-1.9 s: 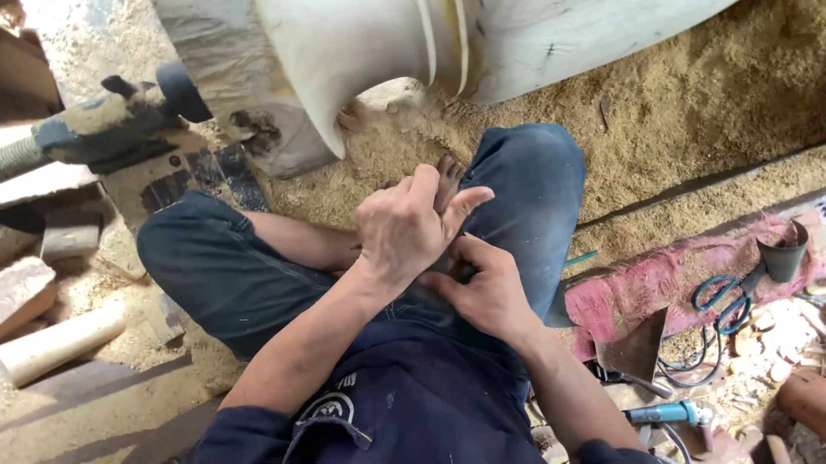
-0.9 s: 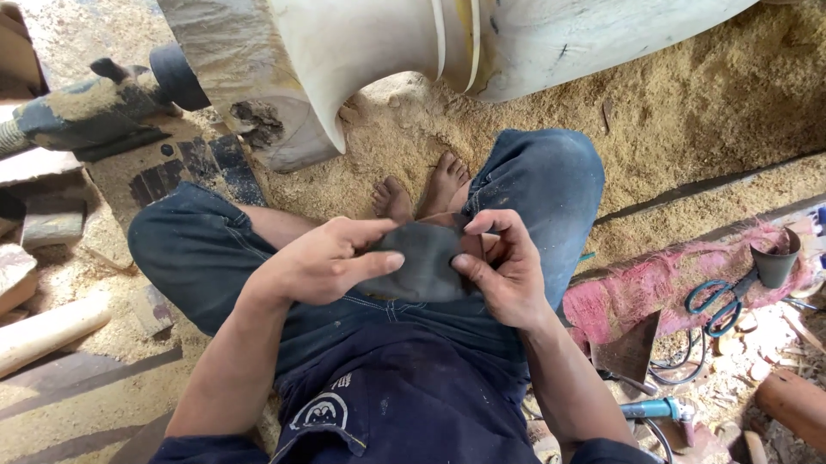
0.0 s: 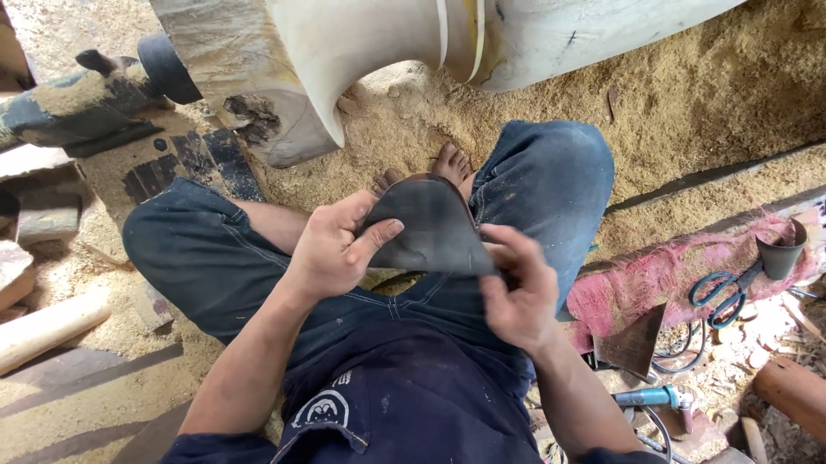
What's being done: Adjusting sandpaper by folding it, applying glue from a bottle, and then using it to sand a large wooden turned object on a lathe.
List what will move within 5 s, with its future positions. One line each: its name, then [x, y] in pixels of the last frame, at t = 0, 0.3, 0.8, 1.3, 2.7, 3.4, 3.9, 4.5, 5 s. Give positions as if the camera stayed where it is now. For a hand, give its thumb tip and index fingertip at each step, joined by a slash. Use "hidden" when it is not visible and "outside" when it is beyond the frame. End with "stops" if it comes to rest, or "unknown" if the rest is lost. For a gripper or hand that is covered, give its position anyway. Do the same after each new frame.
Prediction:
grey sandpaper sheet with brown printed back: [429, 228] [439, 230] [435, 228] [434, 228] [427, 258] [430, 259] [432, 274] [425, 287] [434, 272]
left hand: [399, 219]/[391, 226] [407, 234]/[400, 235] [403, 231]/[395, 244] [411, 238]/[413, 235] [393, 258]/[391, 253] [395, 252]/[394, 253] [409, 262]/[409, 265] [402, 284]/[402, 286] [383, 289]/[400, 277]
right hand: [489, 268]/[490, 225] [501, 260]/[512, 224] [494, 257]/[514, 221] [518, 225]/[563, 195] [446, 261]/[451, 250] [448, 253]/[453, 250] [443, 264]/[451, 261] [467, 242]/[458, 247] [447, 301]/[440, 298]

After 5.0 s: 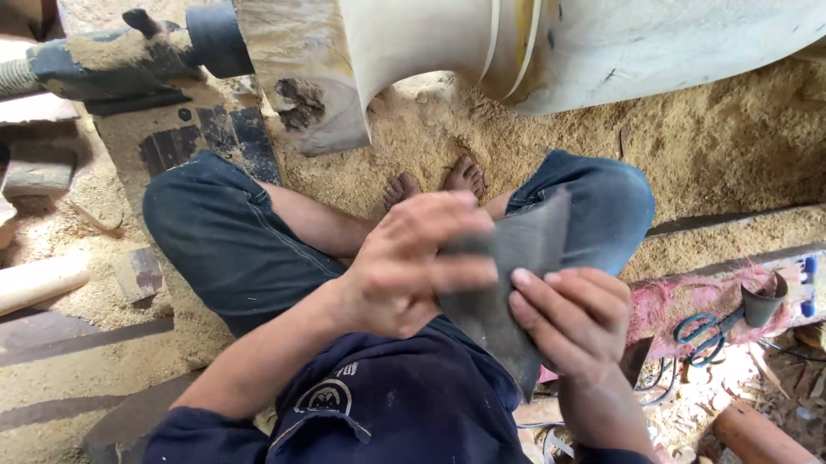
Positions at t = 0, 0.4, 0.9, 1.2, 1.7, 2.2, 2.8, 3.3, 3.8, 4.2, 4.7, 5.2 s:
grey sandpaper sheet with brown printed back: [511, 273] [502, 259] [499, 273] [501, 281] [506, 261] [509, 238] [508, 238] [504, 253] [516, 261] [508, 270] stops
left hand: [456, 282]/[491, 272] [462, 266]/[448, 278] [458, 260]/[464, 263] [464, 266]/[473, 270] [467, 247]/[469, 253] [465, 239]/[465, 239] [464, 238]/[465, 240] [462, 250]/[463, 252] [452, 248]/[458, 247] [455, 255]/[459, 253] [464, 268]/[464, 261] [455, 268]/[459, 261]
right hand: [513, 304]/[507, 300] [506, 285]/[499, 286] [550, 258]/[550, 250] [556, 256]/[567, 238] [519, 276]/[546, 260] [493, 301]/[507, 300] [495, 295]/[505, 295] [490, 275]/[508, 269] [488, 279]/[505, 275] [527, 270]/[538, 264] [549, 271]/[564, 263] [544, 276]/[561, 268]

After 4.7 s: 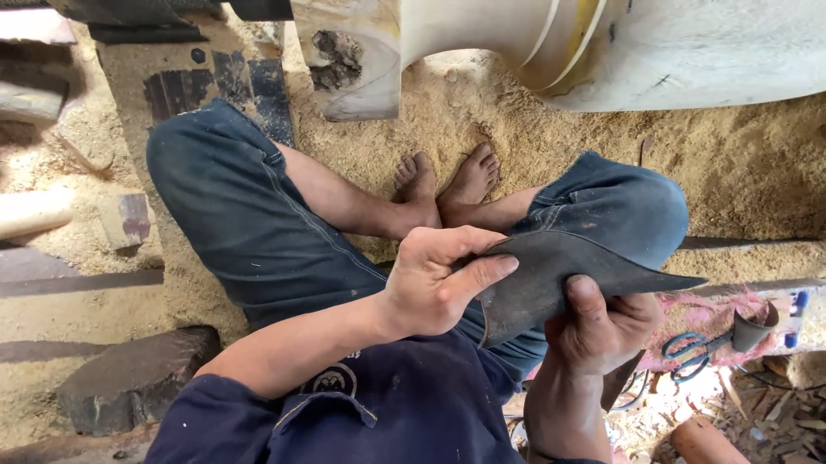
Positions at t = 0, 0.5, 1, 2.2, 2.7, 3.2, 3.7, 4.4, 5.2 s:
grey sandpaper sheet with brown printed back: [549, 273] [548, 273] [548, 271] [560, 270] [556, 273] [563, 271] [548, 292] [556, 292] [621, 319]
left hand: [509, 262]/[511, 255] [503, 261]/[508, 255] [502, 262]/[504, 261] [523, 279]/[515, 272] [513, 281]/[503, 280] [500, 283]/[503, 278] [527, 286]/[539, 263] [553, 278]/[567, 281] [608, 291]/[615, 292]
right hand: [578, 278]/[593, 271] [572, 282]/[590, 276] [565, 286]/[587, 279] [557, 283]/[576, 266] [557, 284]/[568, 266] [574, 275]/[580, 269] [534, 303]/[553, 293] [515, 292]/[523, 293] [590, 347]/[617, 317]

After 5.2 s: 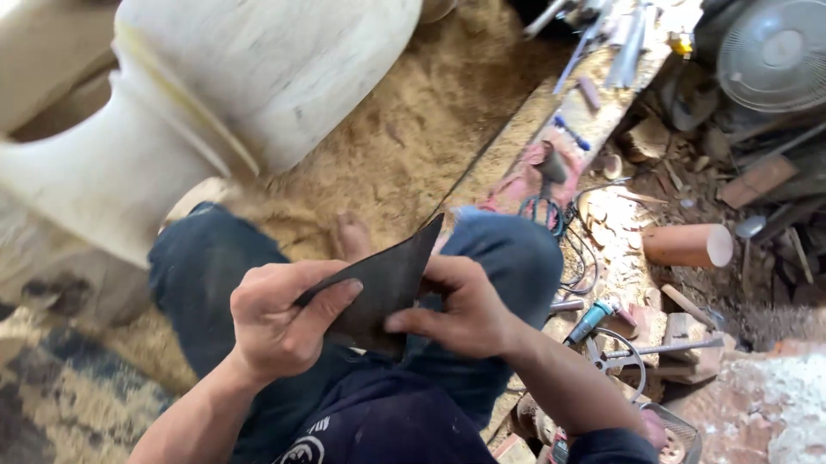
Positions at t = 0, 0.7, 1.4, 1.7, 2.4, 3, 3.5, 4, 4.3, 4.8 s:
grey sandpaper sheet with brown printed back: [385, 290] [451, 321] [440, 308] [425, 293] [450, 322] [451, 337] [440, 358] [447, 365] [447, 334] [447, 338]
left hand: [349, 283]/[355, 280] [401, 319]/[424, 310] [448, 288]/[449, 286] [448, 278]/[442, 273] [447, 290]/[446, 286] [455, 312]/[447, 312] [445, 329]/[437, 328] [450, 337]/[439, 334] [444, 302]/[438, 304] [446, 315]/[435, 316]
right hand: [390, 325]/[386, 289] [471, 343]/[430, 300] [446, 334]/[431, 326] [448, 319]/[460, 295] [453, 274]/[462, 253] [465, 264]/[479, 271] [492, 280]/[490, 280] [489, 281]/[479, 282] [488, 244]/[474, 256] [467, 270]/[479, 281]

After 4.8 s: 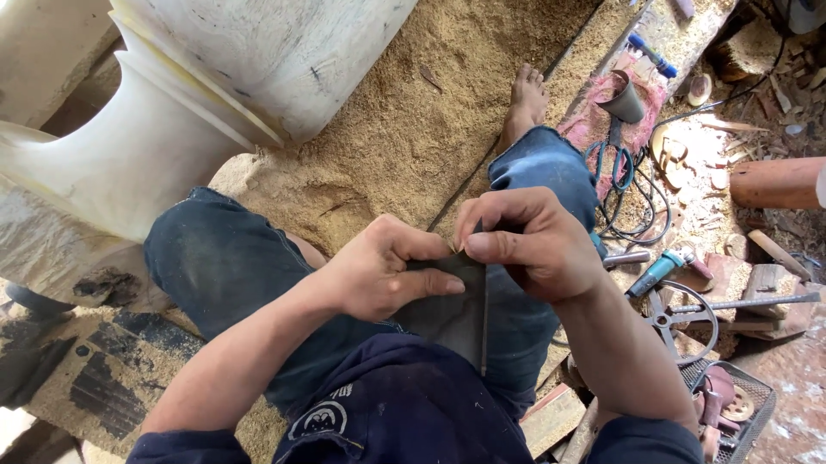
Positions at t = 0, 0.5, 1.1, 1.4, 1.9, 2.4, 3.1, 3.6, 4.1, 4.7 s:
grey sandpaper sheet with brown printed back: [452, 309] [445, 265] [442, 250] [451, 253] [496, 232] [550, 209] [555, 152] [516, 174] [472, 231] [463, 206]
grey and reddish-brown sandpaper piece: hidden hidden hidden hidden [450, 251] [469, 271] hidden hidden [402, 187] [402, 187]
scissors with teal handles: [610, 160] [610, 160] [610, 160] [610, 160] [610, 160] [610, 160] [627, 163] [552, 330] [520, 314] [519, 323]
left hand: [452, 287]/[442, 289] [450, 238]/[442, 239] [438, 222]/[426, 233] [451, 216]/[439, 222] [469, 223]/[465, 214] [499, 276]/[472, 253] [538, 131]/[545, 134] [487, 184]/[489, 142] [455, 232]/[450, 197] [442, 202]/[444, 182]
right hand: [461, 238]/[477, 248] [465, 281]/[474, 250] [492, 290]/[507, 309] [529, 286]/[498, 291] [533, 273]/[530, 270] [590, 228]/[592, 234] [604, 171]/[644, 159] [559, 284]/[513, 286] [516, 343]/[490, 274] [512, 349]/[489, 287]

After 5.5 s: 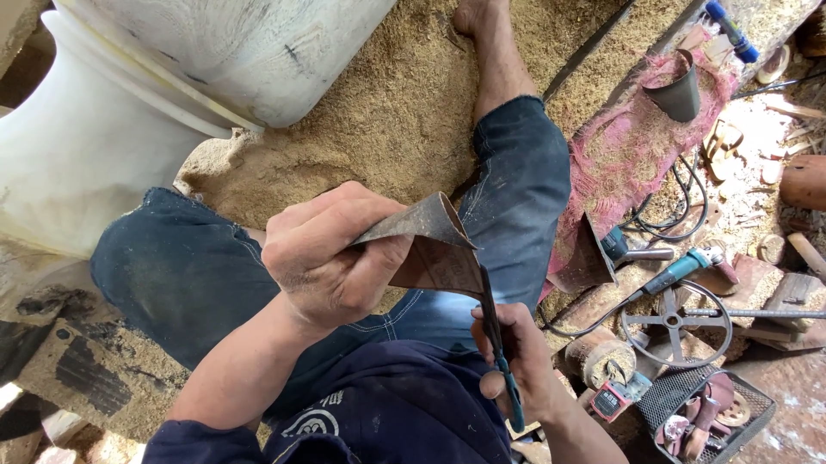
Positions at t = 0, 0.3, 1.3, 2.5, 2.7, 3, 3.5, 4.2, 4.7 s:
grey sandpaper sheet with brown printed back: [432, 247] [430, 252] [463, 275] [453, 303] [451, 306] [462, 317] [453, 324] [463, 338] [482, 296]
scissors with teal handles: [501, 354] [496, 350] [507, 340] [493, 343] [493, 344] [494, 334] [494, 334] [499, 331] [682, 156]
left hand: [404, 230]/[409, 220] [408, 224]/[409, 223] [445, 253]/[446, 254] [441, 241]/[449, 244] [441, 241]/[448, 247] [453, 256]/[462, 263] [454, 257]/[460, 262] [474, 281]/[479, 289] [471, 240]/[480, 246]
right hand: [488, 390]/[473, 313] [471, 378]/[483, 318] [476, 332]/[483, 307] [461, 338]/[478, 302] [467, 335]/[479, 305] [469, 323]/[473, 288] [466, 325]/[479, 300] [473, 316]/[483, 300] [652, 150]/[684, 155]

